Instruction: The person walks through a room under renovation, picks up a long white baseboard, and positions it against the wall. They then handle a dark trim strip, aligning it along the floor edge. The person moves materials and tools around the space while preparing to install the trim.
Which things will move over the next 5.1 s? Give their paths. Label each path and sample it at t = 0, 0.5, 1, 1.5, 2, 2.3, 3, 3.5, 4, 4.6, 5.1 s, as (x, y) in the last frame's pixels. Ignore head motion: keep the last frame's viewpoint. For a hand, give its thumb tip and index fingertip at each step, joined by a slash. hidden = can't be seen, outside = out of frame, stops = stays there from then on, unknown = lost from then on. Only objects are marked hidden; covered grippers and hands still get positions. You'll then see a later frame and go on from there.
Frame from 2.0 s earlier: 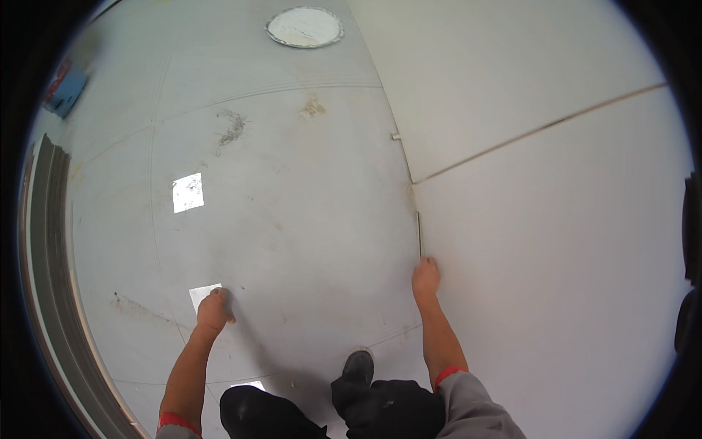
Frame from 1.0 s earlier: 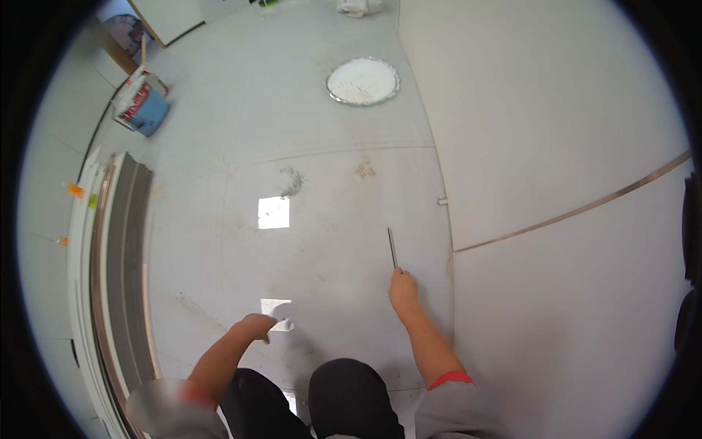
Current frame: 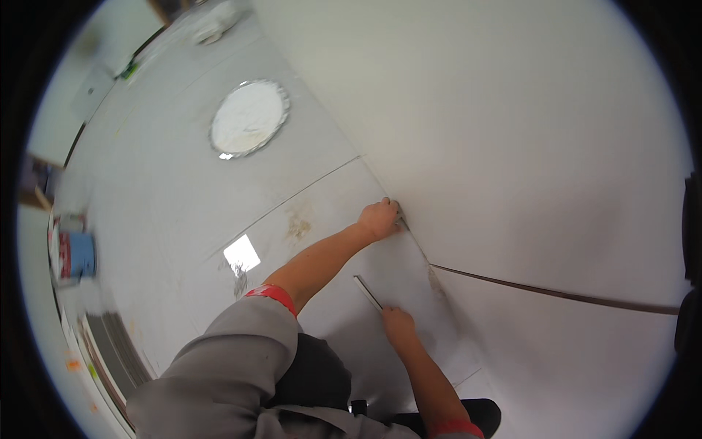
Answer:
small spacer shim: (398, 217) hidden hidden hidden hidden hidden hidden (401, 224) hidden hidden (407, 228)
left hand: (397, 227)/(390, 213) (397, 225)/(395, 218) (402, 227)/(397, 219) (399, 223)/(396, 220) (398, 223)/(396, 217) (400, 226)/(398, 219) (398, 229)/(396, 221) (400, 226)/(395, 212) (396, 225)/(397, 217) (402, 230)/(399, 222) (402, 233)/(398, 227)

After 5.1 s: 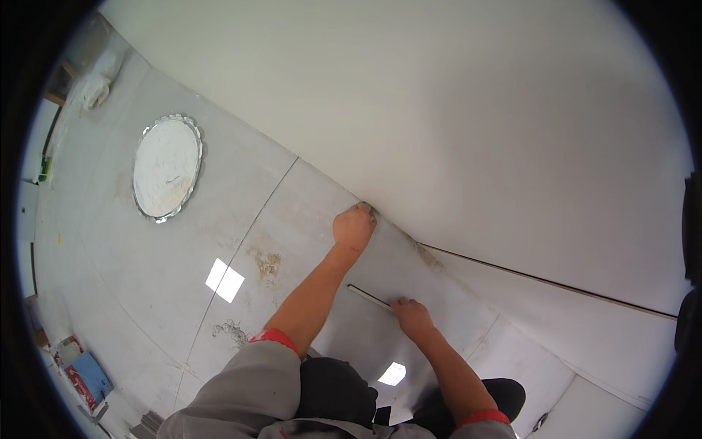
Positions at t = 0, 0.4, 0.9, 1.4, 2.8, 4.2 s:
thin metal trim strip: (392, 307) (391, 308) (432, 342) (326, 297) (388, 243) (238, 137)
small spacer shim: (372, 212) (326, 237) (221, 292) stops
left hand: (369, 220)/(362, 216) (322, 249)/(316, 242) (207, 319)/(204, 326) (189, 339)/(191, 347) (202, 351)/(193, 348) (211, 341)/(201, 337)
right hand: (399, 313)/(396, 308) (399, 313)/(395, 307) (437, 332)/(445, 329) (328, 314)/(330, 298) (386, 247)/(388, 236) (242, 143)/(243, 134)

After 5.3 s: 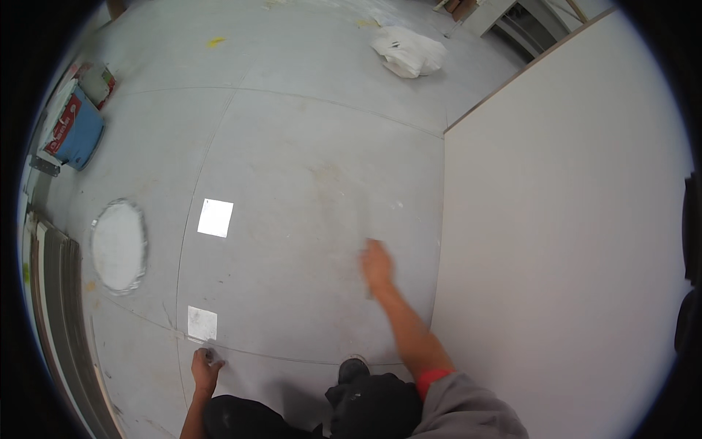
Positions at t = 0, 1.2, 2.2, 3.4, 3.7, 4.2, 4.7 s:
thin metal trim strip: (367, 258) (228, 283) hidden hidden hidden hidden hidden
left hand: (222, 365)/(209, 356) outside/(197, 433) unknown
right hand: (363, 255)/(368, 244) (243, 280)/(240, 274) (442, 286)/(454, 263) unknown

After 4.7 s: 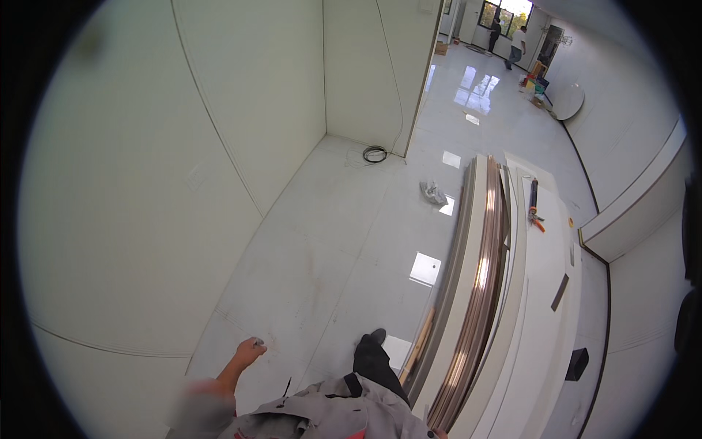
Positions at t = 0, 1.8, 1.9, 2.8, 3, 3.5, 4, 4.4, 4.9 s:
thin metal trim strip: hidden (312, 190) (315, 188) (340, 223) (349, 234) (440, 258) stops
left hand: (265, 348)/(262, 345) (326, 174)/(324, 173) (326, 173)/(325, 172) (342, 191)/(342, 192) (365, 192)/(364, 193) (399, 159)/(406, 161) (408, 138)/(409, 143) (445, 116)/(448, 124) (449, 138)/(449, 141)
right hand: (426, 434)/(428, 433) (352, 179)/(353, 180) (352, 176)/(353, 177) (357, 174)/(357, 176) (355, 182)/(356, 185) (387, 165)/(381, 166) (417, 94)/(421, 94) (444, 142)/(444, 144) (463, 143)/(461, 148)

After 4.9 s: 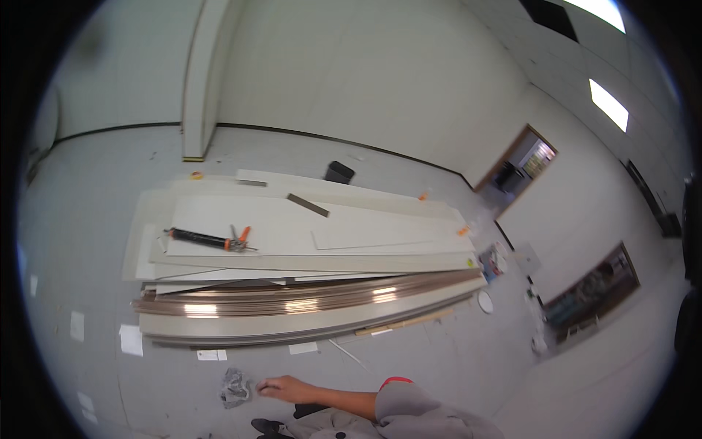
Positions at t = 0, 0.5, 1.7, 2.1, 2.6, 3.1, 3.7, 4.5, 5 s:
left hand: (236, 413)/(231, 408) (227, 395)/(226, 396) (146, 401)/(153, 409) (126, 404)/(135, 412) (82, 404)/(93, 409) unknown
right hand: (268, 393)/(265, 390) (368, 414)/(370, 414) (194, 334)/(200, 337) (87, 317)/(92, 319) (63, 315)/(67, 316) unknown

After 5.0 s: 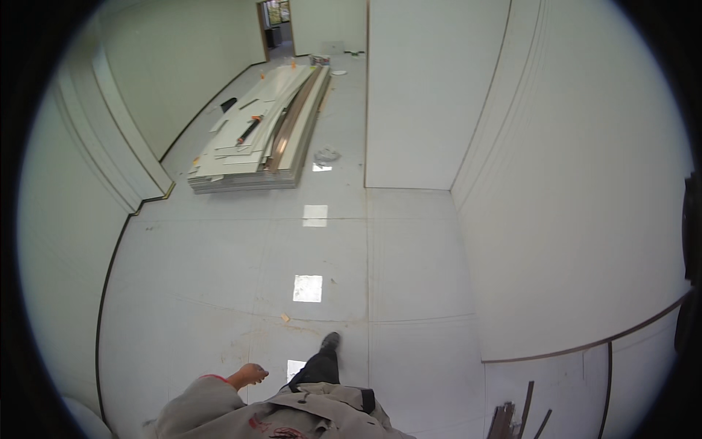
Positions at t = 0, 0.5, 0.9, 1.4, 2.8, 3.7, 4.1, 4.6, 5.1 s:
left hand: (269, 372)/(266, 377) (233, 313)/(234, 319) (246, 243)/(247, 248) (248, 238)/(249, 243) (299, 116)/(297, 120) (311, 98)/(310, 102) (314, 103)/(313, 107) (331, 104)/(330, 107) (336, 104)/(335, 107)
right hand: outside (384, 339)/(384, 341) (380, 318)/(377, 322) (361, 149)/(361, 153) (360, 147)/(359, 151) (310, 130)/(310, 134) (290, 147)/(290, 151) (284, 143)/(284, 146) (287, 138)/(288, 143)

